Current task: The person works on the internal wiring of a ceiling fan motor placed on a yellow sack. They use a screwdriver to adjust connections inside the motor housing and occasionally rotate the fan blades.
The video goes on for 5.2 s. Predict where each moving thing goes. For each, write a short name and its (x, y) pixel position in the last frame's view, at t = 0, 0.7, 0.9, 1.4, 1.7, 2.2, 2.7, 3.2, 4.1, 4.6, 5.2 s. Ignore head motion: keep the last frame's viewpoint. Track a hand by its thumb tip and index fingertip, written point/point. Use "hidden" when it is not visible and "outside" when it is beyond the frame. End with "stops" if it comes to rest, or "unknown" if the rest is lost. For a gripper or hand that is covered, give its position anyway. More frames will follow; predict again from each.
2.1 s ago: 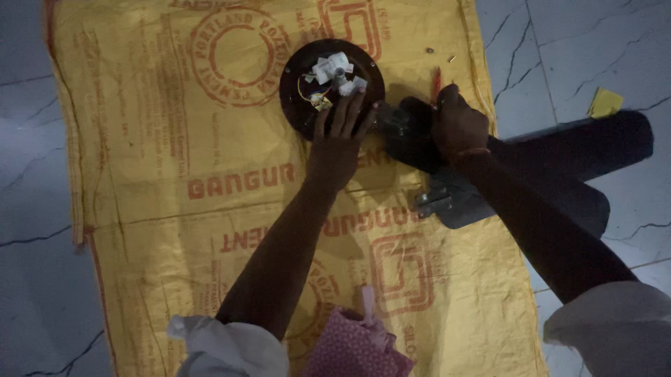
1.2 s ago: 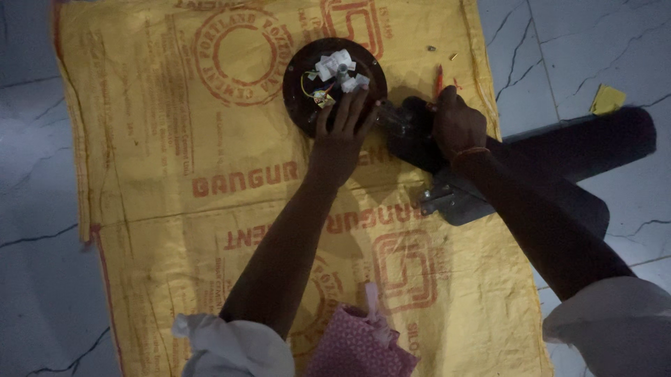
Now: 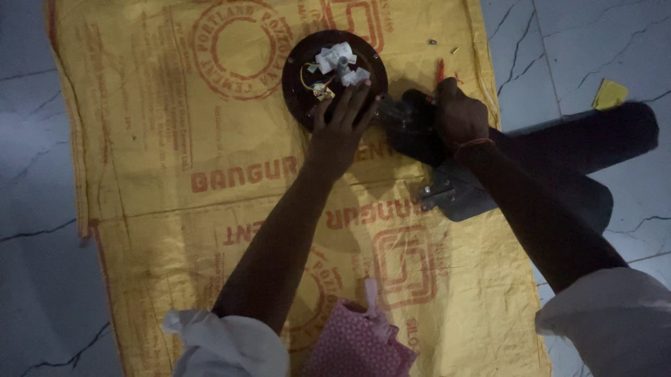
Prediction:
tester screwdriver with red cap: hidden hidden hidden (418, 86) (394, 93) (388, 99) (382, 97) (384, 95) (392, 95) (382, 84) (405, 83)
left hand: (354, 128)/(376, 96) (357, 125)/(375, 93) (357, 125)/(376, 94) (362, 137)/(376, 98) (359, 140)/(374, 98) (358, 139)/(372, 104) (360, 134)/(372, 103) (357, 138)/(371, 103) (384, 108)/(376, 82) (388, 106)/(371, 82) (379, 98)/(371, 90)
right hand: (436, 100)/(448, 94) (432, 101)/(447, 97) (434, 102)/(449, 98) (412, 90)/(412, 79) (390, 93)/(395, 91) (388, 95)/(387, 94) (386, 122)/(389, 100) (390, 122)/(386, 98) (390, 97)/(392, 92) (384, 101)/(391, 92) (392, 118)/(397, 103)

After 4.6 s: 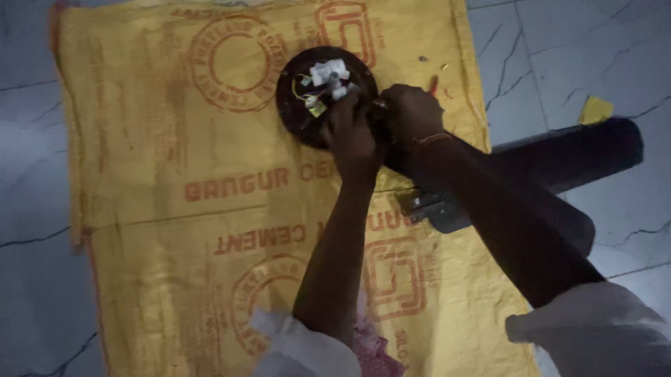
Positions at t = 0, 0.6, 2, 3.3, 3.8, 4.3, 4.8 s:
tester screwdriver with red cap: (379, 104) (400, 103) (402, 97) (390, 94) (383, 87) (410, 73) (390, 103)
right hand: (380, 120)/(387, 111) (388, 135)/(393, 122) (383, 96)/(395, 97) (376, 98)/(384, 94) (363, 93)/(387, 93) (404, 64)/(402, 75) (391, 107)/(393, 108)

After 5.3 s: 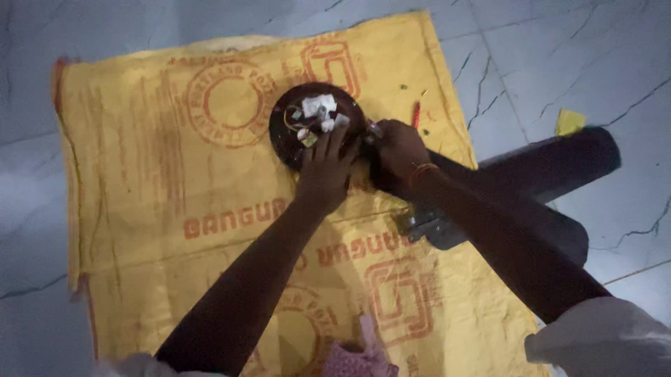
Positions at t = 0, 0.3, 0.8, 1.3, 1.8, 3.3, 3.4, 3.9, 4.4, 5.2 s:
tester screwdriver with red cap: (374, 130) (369, 126) (369, 125) (371, 122) (365, 135) (364, 133) (373, 134) (391, 117) (384, 127) (376, 127)
left hand: (348, 173)/(357, 138) (345, 170)/(355, 138) (345, 174)/(354, 139) (346, 174)/(355, 146) (345, 173)/(353, 138) (344, 176)/(352, 135) (341, 176)/(355, 135) (344, 174)/(354, 144) (336, 143)/(345, 122) (363, 141)/(368, 122)
right hand: (373, 137)/(376, 139) (367, 135)/(375, 134) (363, 138)/(376, 140) (374, 144)/(363, 132) (365, 145)/(362, 138) (366, 158)/(359, 141) (368, 145)/(371, 134) (389, 123)/(390, 105) (387, 130)/(389, 117) (369, 139)/(379, 132)

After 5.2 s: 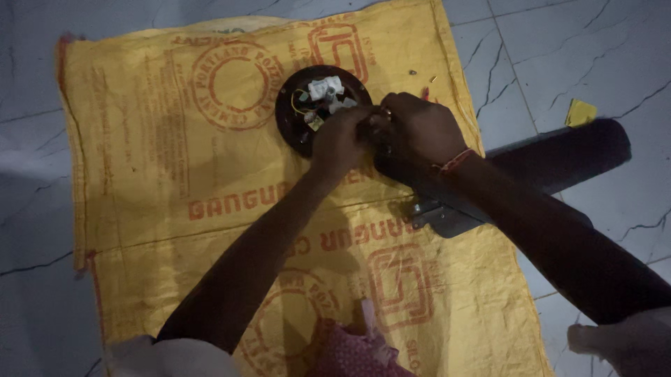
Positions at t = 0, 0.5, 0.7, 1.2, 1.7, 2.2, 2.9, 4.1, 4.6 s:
tester screwdriver with red cap: (385, 114) (377, 114) (372, 121) hidden hidden hidden hidden (401, 130) (398, 128)
left hand: (371, 129)/(376, 109) (368, 131)/(375, 114) (373, 126)/(375, 112) (365, 128)/(372, 117) (368, 115)/(371, 99) (365, 126)/(370, 109) (364, 142)/(371, 122) (364, 151)/(369, 123) (373, 122)/(375, 120)
right hand: (376, 126)/(388, 119) (375, 134)/(376, 102) (376, 139)/(368, 108) (358, 115)/(369, 105) (367, 122)/(362, 96) (371, 122)/(374, 116) (377, 156)/(378, 139) (409, 131)/(405, 137) (407, 137)/(399, 134)

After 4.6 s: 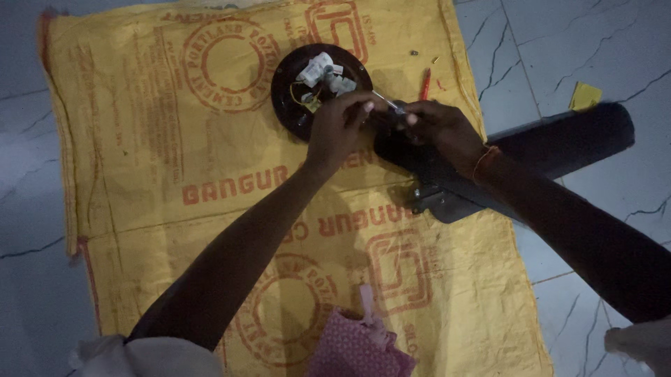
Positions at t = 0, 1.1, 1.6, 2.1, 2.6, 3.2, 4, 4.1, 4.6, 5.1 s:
tester screwdriver with red cap: (398, 110) (400, 116) (399, 114) (402, 108) (403, 104) (392, 122) (380, 135) (386, 129) (381, 131) (372, 131)
left hand: (373, 104)/(376, 101) (348, 142)/(364, 104) (356, 134)/(366, 104) (352, 141)/(363, 106) (354, 141)/(367, 107) (354, 146)/(365, 107) (352, 151)/(362, 110) (355, 149)/(364, 108) (351, 147)/(361, 110) (354, 150)/(360, 121)
right hand: (408, 120)/(399, 116) (410, 124)/(408, 120) (411, 120)/(409, 112) (405, 114)/(404, 113) (384, 142)/(385, 123) (385, 149)/(393, 116) (376, 149)/(379, 132) (369, 150)/(372, 122) (376, 154)/(382, 121) (367, 151)/(367, 134)

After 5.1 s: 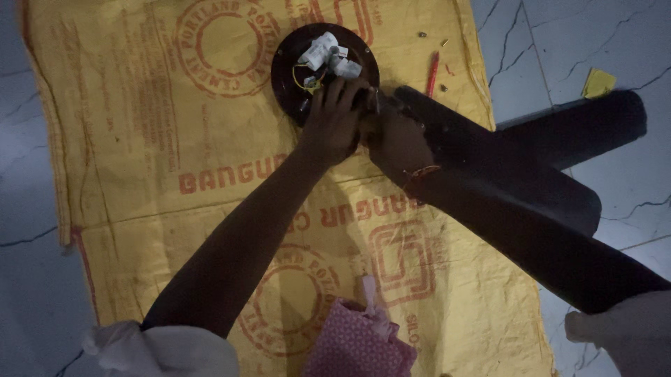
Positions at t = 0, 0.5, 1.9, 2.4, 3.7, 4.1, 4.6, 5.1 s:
tester screwdriver with red cap: (376, 112) (369, 120) hidden hidden hidden (402, 90) (397, 95) (386, 87)
right hand: (371, 133)/(372, 115) (361, 118)/(358, 123) (387, 94)/(396, 85) (385, 116)/(396, 102) (379, 88)/(398, 78) (419, 102)/(401, 98) (384, 132)/(405, 114) (378, 91)/(378, 84)

